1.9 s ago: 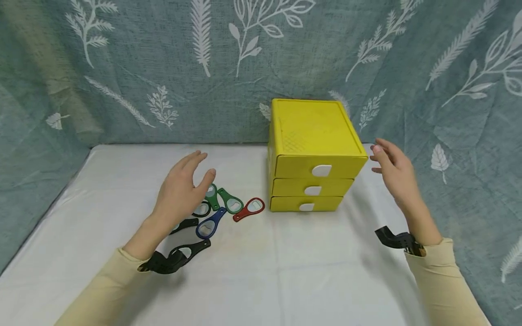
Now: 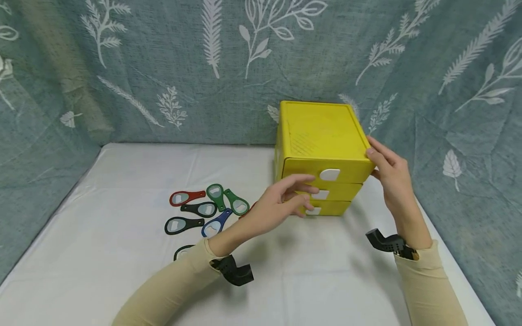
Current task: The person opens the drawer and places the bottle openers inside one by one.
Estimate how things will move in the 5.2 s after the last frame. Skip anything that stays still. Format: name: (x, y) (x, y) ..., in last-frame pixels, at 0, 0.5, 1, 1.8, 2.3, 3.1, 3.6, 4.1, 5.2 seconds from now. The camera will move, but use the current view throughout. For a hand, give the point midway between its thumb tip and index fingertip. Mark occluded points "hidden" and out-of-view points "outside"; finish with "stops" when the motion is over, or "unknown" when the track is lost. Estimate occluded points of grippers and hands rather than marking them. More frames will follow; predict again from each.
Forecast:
yellow top drawer with white handle: (328, 171) (328, 171) (328, 171) (329, 172) (330, 172) (330, 173) (330, 175) (333, 182) (338, 197)
left hand: (301, 186) (308, 177) (311, 176) (313, 176) (313, 177) (312, 178) (312, 180) (314, 189) (322, 219)

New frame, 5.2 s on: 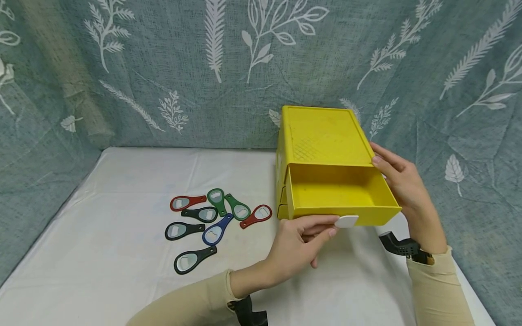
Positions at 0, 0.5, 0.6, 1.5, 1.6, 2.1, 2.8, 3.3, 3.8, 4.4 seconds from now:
left hand: (326, 224) (321, 224) (320, 224) (243, 223) (244, 223) (241, 222) stops

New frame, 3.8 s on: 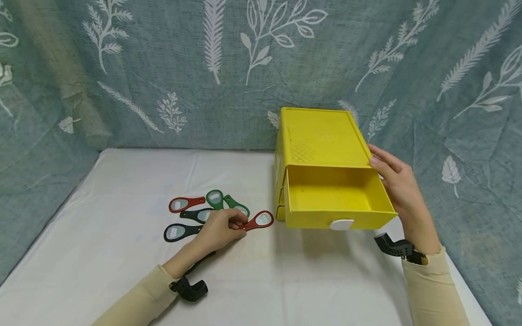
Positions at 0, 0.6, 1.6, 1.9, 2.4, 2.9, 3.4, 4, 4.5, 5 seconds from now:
red bottle opener: (258, 222) (259, 223) (257, 226) (256, 225) (253, 225) (250, 216) (249, 178) (303, 171) (317, 175) (312, 202)
left hand: (238, 226) (237, 225) (241, 227) (240, 225) (237, 223) (233, 214) (226, 182) (277, 173) (295, 176) (289, 174)

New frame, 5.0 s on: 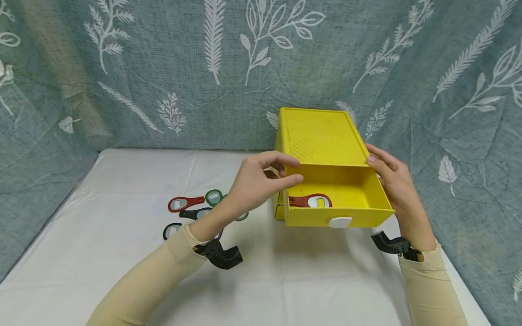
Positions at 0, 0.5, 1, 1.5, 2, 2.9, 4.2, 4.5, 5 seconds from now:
black bottle opener: (193, 258) (193, 258) (193, 258) (193, 258) (192, 260) (192, 260) (199, 252) (199, 250) (200, 247)
left hand: (288, 172) (227, 183) (201, 227) (200, 250) (200, 256) (200, 253) (189, 249) (188, 249) (188, 237)

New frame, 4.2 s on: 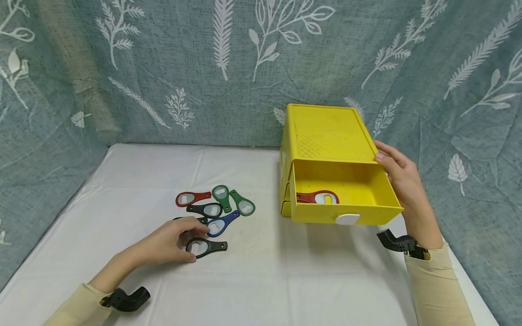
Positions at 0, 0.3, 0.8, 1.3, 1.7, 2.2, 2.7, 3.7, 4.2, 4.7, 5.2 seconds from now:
black bottle opener: (206, 246) (205, 244) (207, 241) (211, 218) (220, 197) (238, 184) (270, 173) (322, 170) (330, 198) stops
left hand: (196, 243) (195, 243) (195, 231) (194, 211) (201, 192) (218, 178) (247, 164) (303, 161) (306, 159) (252, 164) (205, 194)

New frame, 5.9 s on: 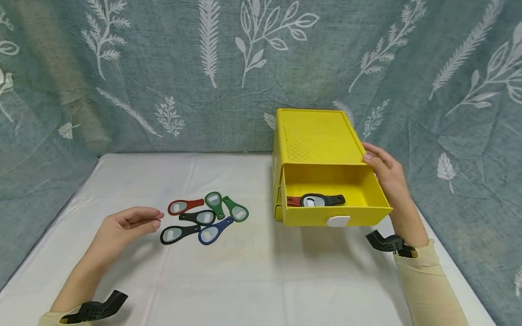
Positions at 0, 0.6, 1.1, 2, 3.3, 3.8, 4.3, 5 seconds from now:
left hand: (155, 217) (154, 222) (156, 225) (159, 226) (164, 230) (168, 235) stops

